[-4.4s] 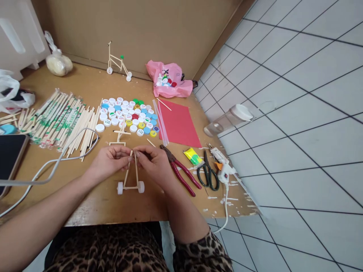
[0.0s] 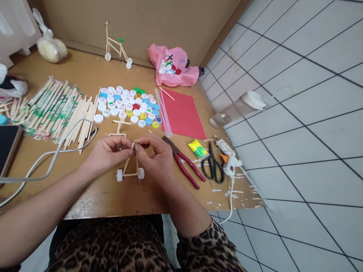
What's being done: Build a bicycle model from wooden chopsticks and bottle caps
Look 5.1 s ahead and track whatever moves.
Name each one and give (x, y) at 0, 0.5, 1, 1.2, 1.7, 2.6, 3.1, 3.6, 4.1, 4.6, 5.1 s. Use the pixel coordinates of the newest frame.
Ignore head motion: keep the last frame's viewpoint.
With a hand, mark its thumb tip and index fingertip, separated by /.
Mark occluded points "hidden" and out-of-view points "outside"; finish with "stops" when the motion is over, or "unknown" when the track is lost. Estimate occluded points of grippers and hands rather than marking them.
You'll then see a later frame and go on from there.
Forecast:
left hand: (143, 153)/(134, 149) (142, 154)/(135, 150) (140, 154)/(135, 150) (139, 152)/(135, 149) (141, 153)/(136, 149) (139, 154)/(136, 151) (141, 152)/(135, 149) (138, 149)/(131, 147) (139, 149)/(130, 148) (139, 150)/(131, 149) (138, 147)/(131, 148)
right hand: (135, 143)/(133, 147) (138, 144)/(133, 149) (146, 134)/(146, 136) (155, 129)/(156, 137) (135, 145)/(136, 147) (135, 145)/(138, 147) (142, 139)/(146, 145) (126, 156)/(137, 150) (130, 150)/(131, 150) (133, 148)/(132, 154) (133, 147)/(137, 151)

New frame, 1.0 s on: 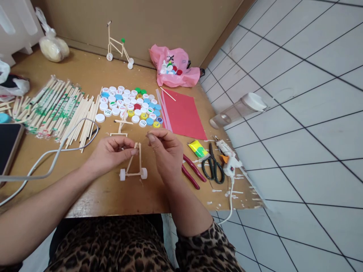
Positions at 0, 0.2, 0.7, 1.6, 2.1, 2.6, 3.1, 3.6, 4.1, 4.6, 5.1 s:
triangular chopstick frame with two cap wheels: (135, 162) (135, 162) (134, 162) (135, 163) (135, 162) (135, 162) (133, 160) (133, 161) (133, 162) (133, 160) (147, 154)
chopstick bicycle frame with front wheel: (121, 125) (121, 125) (121, 125) (121, 125) (121, 125) (121, 125) (121, 125) (121, 125) (121, 125) (121, 125) (119, 132)
left hand: (142, 153)/(137, 150) (141, 152)/(137, 148) (144, 152)/(138, 148) (142, 154)/(138, 151) (144, 152)/(137, 148) (141, 148)/(133, 147) (142, 149)/(133, 148) (142, 149)/(133, 148) (140, 146)/(133, 147) (141, 146)/(133, 148) (118, 122)/(115, 130)
right hand: (148, 134)/(149, 135) (157, 129)/(158, 136) (137, 145)/(138, 147) (137, 144)/(140, 147) (144, 139)/(148, 144) (129, 155)/(139, 149) (132, 149)/(133, 150) (136, 147)/(134, 153) (135, 147)/(139, 150) (134, 155)/(135, 152) (146, 144)/(148, 145)

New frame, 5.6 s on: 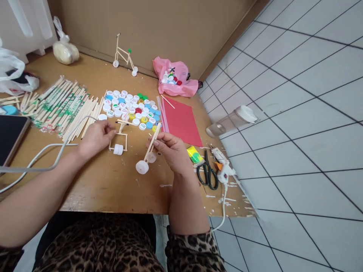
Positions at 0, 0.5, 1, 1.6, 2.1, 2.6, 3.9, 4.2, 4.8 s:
triangular chopstick frame with two cap wheels: (150, 150) (150, 149) (145, 151) (142, 154) (142, 157) (151, 154) (161, 155) (158, 158) (151, 161)
chopstick bicycle frame with front wheel: (121, 131) (127, 136) (131, 126) (129, 126) (129, 126) (128, 126) (139, 132) (136, 131) (133, 132)
left hand: (114, 130)/(113, 132) (121, 134)/(116, 135) (117, 125)/(116, 122) (116, 124)/(118, 122) (117, 125)/(118, 123) (116, 125)/(118, 123) (130, 137)/(129, 126) (126, 132)/(126, 124) (123, 128)/(122, 123)
right hand: (149, 140)/(150, 141) (148, 140)/(149, 142) (145, 146)/(144, 144) (139, 147)/(143, 154) (138, 153)/(143, 156) (141, 143)/(145, 146) (149, 137)/(151, 138) (143, 142)/(144, 143) (134, 150)/(134, 151)

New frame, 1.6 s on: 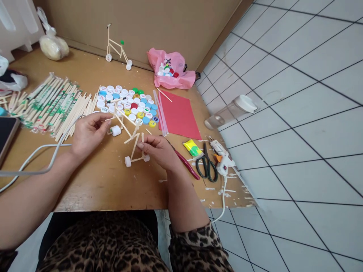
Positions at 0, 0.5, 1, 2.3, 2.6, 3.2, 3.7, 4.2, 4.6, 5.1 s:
triangular chopstick frame with two cap wheels: (138, 150) (138, 153) (147, 150) (157, 150) (155, 153) (148, 156) (144, 156) (141, 157) (148, 158) (144, 157)
chopstick bicycle frame with front wheel: (124, 122) (124, 122) (123, 122) (134, 128) (132, 127) (128, 128) (125, 125) (124, 128) (123, 128) (124, 131)
left hand: (110, 121)/(113, 118) (111, 121)/(112, 119) (110, 122)/(112, 120) (125, 134)/(123, 121) (120, 128)/(121, 120) (118, 124)/(117, 119) (117, 125)/(114, 123) (132, 138)/(126, 139) (132, 137)/(127, 137) (133, 140)/(127, 137)
right hand: (134, 142)/(139, 150) (133, 149)/(139, 152) (137, 138)/(141, 141) (145, 132)/(147, 133) (138, 138)/(140, 138) (130, 146)/(130, 147) (127, 145)/(126, 147) (122, 147)/(122, 148) (135, 136)/(133, 137) (136, 137)/(138, 129)

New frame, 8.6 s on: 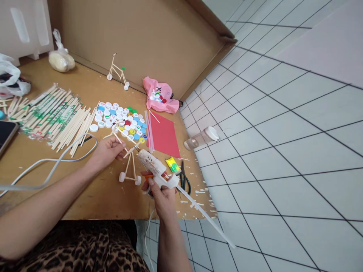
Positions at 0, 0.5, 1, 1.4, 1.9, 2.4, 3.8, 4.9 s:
chopstick bicycle frame with front wheel: (123, 139) (123, 139) (123, 140) (126, 142) (130, 152) stops
white hot glue gun: (158, 170) (160, 171) (158, 173) (169, 171) (164, 170) (160, 173) (159, 174) (158, 176)
left hand: (132, 143)/(123, 145) (133, 145)/(124, 145) (133, 146)/(125, 146) (133, 148)/(126, 149) (135, 161)/(131, 159) (134, 163)/(132, 161) (132, 167)/(130, 168) (132, 165)/(130, 164)
right hand: (148, 177)/(143, 172) (150, 177)/(145, 173) (148, 179)/(145, 175) (161, 180)/(156, 177) (162, 181)/(151, 170) (159, 184)/(149, 177) (158, 185)/(146, 177) (157, 188)/(146, 178)

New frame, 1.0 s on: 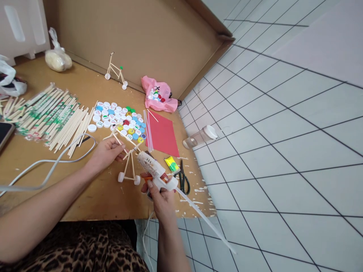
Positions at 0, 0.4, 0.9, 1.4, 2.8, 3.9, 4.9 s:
chopstick bicycle frame with front wheel: (122, 140) (124, 142) (129, 152) (129, 154) (128, 157) (128, 155) (122, 140)
white hot glue gun: (157, 172) (168, 170) (163, 169) (160, 172) stops
left hand: (132, 145)/(123, 146) (132, 148)/(125, 149) (134, 161)/(129, 159) (133, 163)/(130, 161) (131, 167)/(129, 167) (130, 164)/(129, 164) (128, 145)/(123, 146)
right hand: (147, 178)/(144, 174) (160, 179)/(155, 177) (161, 180)/(150, 170) (158, 184)/(148, 176) (157, 184)/(145, 176) (156, 187)/(146, 178) (148, 181)/(145, 175)

